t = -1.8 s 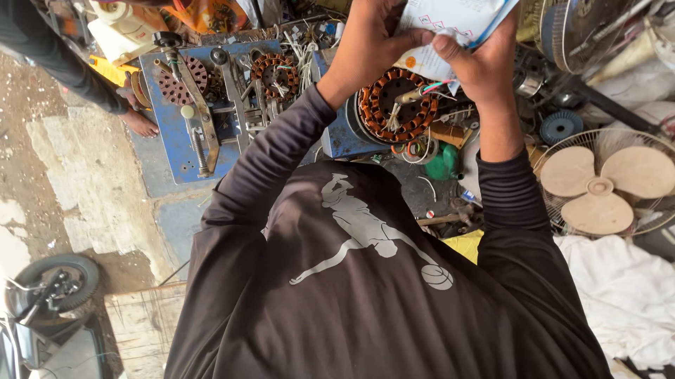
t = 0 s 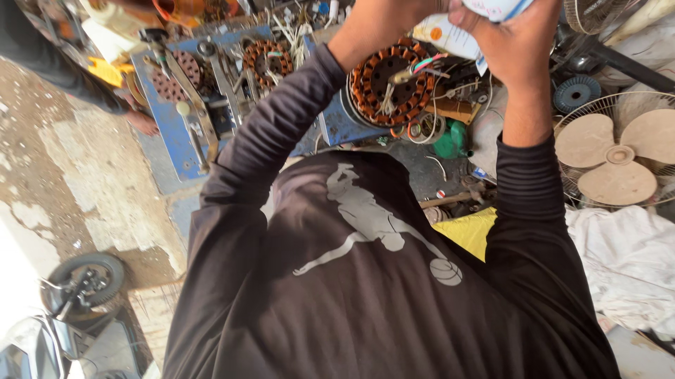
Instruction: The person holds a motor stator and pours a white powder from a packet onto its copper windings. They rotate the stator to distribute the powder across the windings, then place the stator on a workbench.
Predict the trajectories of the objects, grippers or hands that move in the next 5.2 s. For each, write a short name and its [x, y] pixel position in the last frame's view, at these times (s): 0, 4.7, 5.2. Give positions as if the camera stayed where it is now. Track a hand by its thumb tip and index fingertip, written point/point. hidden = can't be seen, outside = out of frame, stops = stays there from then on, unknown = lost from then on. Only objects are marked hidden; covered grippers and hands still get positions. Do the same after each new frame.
white and blue packet: [475, 19] [502, 94] [509, 95]
right hand: [454, 15]/[475, 2] [463, 102]/[514, 67] [468, 118]/[565, 89]

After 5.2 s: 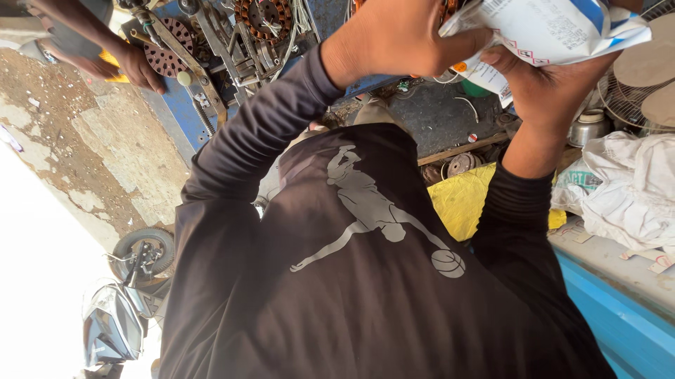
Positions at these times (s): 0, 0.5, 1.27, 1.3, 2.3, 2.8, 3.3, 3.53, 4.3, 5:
white and blue packet: [538, 32] [508, 43] [518, 41] [517, 40] [483, 38] [484, 35] [459, 12] [465, 24] [459, 3] [501, 26]
left hand: [479, 41]/[475, 3] [367, 54]/outside [403, 64]/outside [403, 64]/outside [390, 72]/outside [381, 69]/outside [378, 68]/[329, 3] [379, 69]/[330, 4] [378, 66]/[331, 2] [367, 74]/[328, 18]
right hand: [488, 64]/[615, 8] [479, 62]/[576, 20] [490, 59]/[572, 30] [490, 60]/[569, 29] [456, 51]/[533, 16] [456, 50]/[541, 13] [432, 26]/outside [438, 38]/[515, 3] [429, 17]/outside [494, 37]/[499, 15]

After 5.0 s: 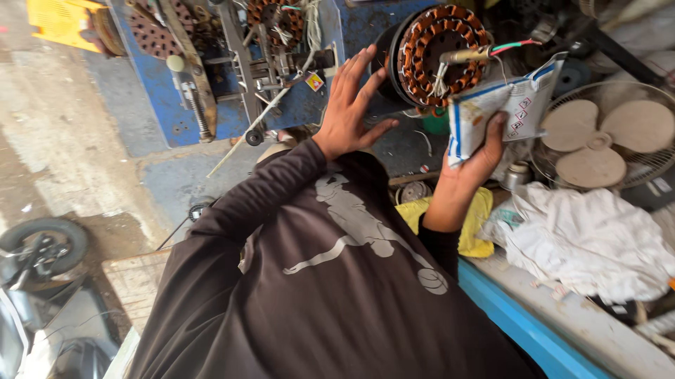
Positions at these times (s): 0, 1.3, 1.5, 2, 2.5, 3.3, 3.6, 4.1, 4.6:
white and blue packet: [503, 109] [557, 39] [563, 31] [547, 14] [535, 12] [548, 13] [546, 18] [556, 27] [558, 43]
copper-wound motor stator with shaft: [443, 56] [425, 82] [422, 83] [419, 92] [413, 92] [413, 89] [410, 89] [408, 88] [407, 85]
left hand: [396, 122]/[383, 71] [397, 89]/[390, 99] [414, 103]/[401, 90] [416, 115]/[407, 106] [409, 113]/[401, 106] [411, 116]/[394, 91] [412, 114]/[403, 92] [413, 115]/[406, 95] [409, 112]/[402, 81]
right hand: [499, 117]/[501, 100] [564, 49]/[552, 31] [574, 39]/[562, 29] [534, 27]/outside [509, 28]/outside [522, 25]/outside [523, 31]/outside [530, 38]/outside [532, 55]/[624, 10]

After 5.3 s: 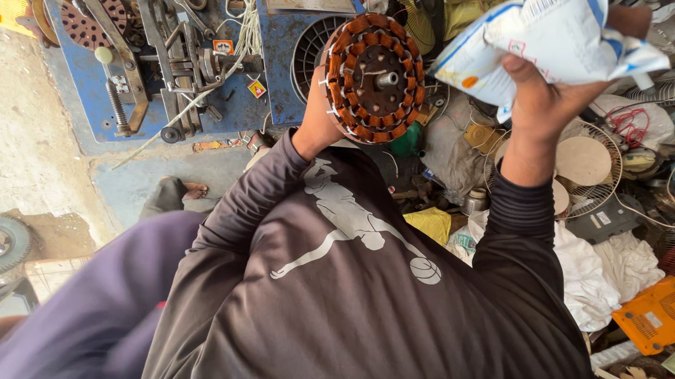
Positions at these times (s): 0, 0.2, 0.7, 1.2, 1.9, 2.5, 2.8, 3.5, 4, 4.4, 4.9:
white and blue packet: [538, 48] [540, 37] [530, 66] [533, 62] [547, 71] [544, 76] [534, 85] [544, 77] [541, 79] [514, 84] [525, 83]
copper-wound motor stator with shaft: [374, 79] [373, 79] [372, 79] [375, 77] [376, 75] [382, 75] [380, 71] [383, 72] [383, 70] [384, 66] [391, 68]
left hand: [374, 106]/[366, 73] [370, 109]/[347, 59] [374, 113]/[338, 49] [372, 108]/[353, 66] [376, 101]/[358, 56] [381, 100]/[369, 59] [381, 97]/[355, 46] [384, 100]/[367, 54] [385, 97]/[373, 51] [384, 101]/[362, 54] [387, 105]/[360, 59]
right hand: [507, 68]/[593, 19] [511, 48]/[617, 14] [497, 89]/[557, 38] [498, 83]/[587, 31] [507, 93]/[594, 47] [503, 100]/[581, 55] [492, 115]/[616, 63] [501, 106]/[592, 63] [498, 110]/[609, 53] [478, 116]/[557, 61] [487, 116]/[619, 66]

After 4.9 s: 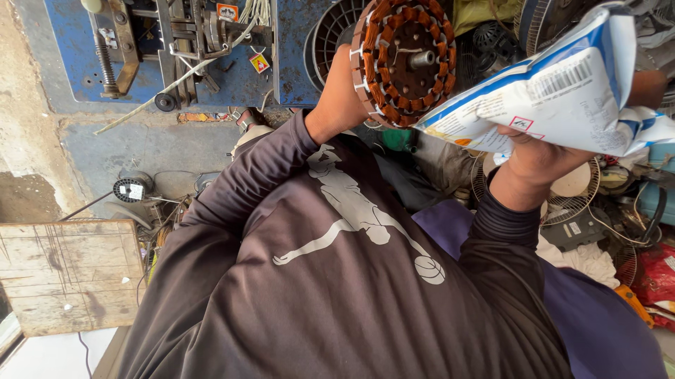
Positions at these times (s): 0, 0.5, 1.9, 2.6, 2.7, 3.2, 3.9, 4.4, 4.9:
white and blue packet: [543, 95] [523, 76] [457, 16] [529, 13] [517, 16] outside outside outside outside
copper-wound motor stator with shaft: [405, 61] [403, 56] [346, 81] [414, 71] [412, 71] [419, 70] [418, 70] [415, 66] [411, 62]
left hand: [395, 99]/[374, 47] [396, 100]/[370, 49] [354, 97]/[358, 64] [406, 108]/[402, 76] [407, 102]/[398, 74] [411, 103]/[403, 76] [409, 100]/[403, 77] [409, 101]/[405, 78] [409, 103]/[403, 69]
right hand: [499, 124]/[639, 90] [476, 110]/[578, 50] [506, 152]/[617, 80] [472, 43]/outside [471, 48]/outside [484, 23]/outside [486, 29]/outside [495, 4]/outside outside

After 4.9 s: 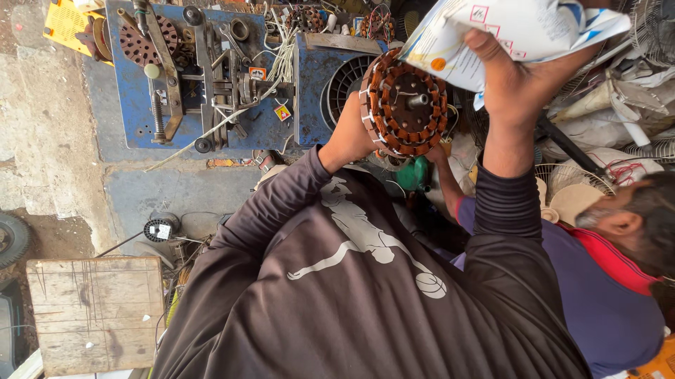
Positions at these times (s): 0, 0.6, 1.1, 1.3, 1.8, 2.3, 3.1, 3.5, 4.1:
white and blue packet: [504, 34] [513, 33] [514, 38] [509, 39] [511, 49] [538, 32] [616, 1] [605, 9] [543, 39]
copper-wound motor stator with shaft: [405, 103] [404, 105] [401, 102] [398, 101] [397, 101] [406, 92] [428, 89] [428, 91] [366, 138]
left hand: [405, 137]/[399, 108] [402, 136]/[395, 107] [400, 141]/[396, 99] [399, 135]/[391, 88] [396, 138]/[372, 69] [408, 127]/[377, 61] [426, 119]/[421, 74] [425, 123]/[417, 80] [364, 162]/[353, 121]
right hand: [473, 50]/[578, 4] [484, 48]/[592, 11] [487, 53]/[591, 16] [483, 54]/[592, 16] [482, 65]/[592, 28] [503, 48]/outside [560, 32]/outside [557, 37]/outside [506, 80]/outside

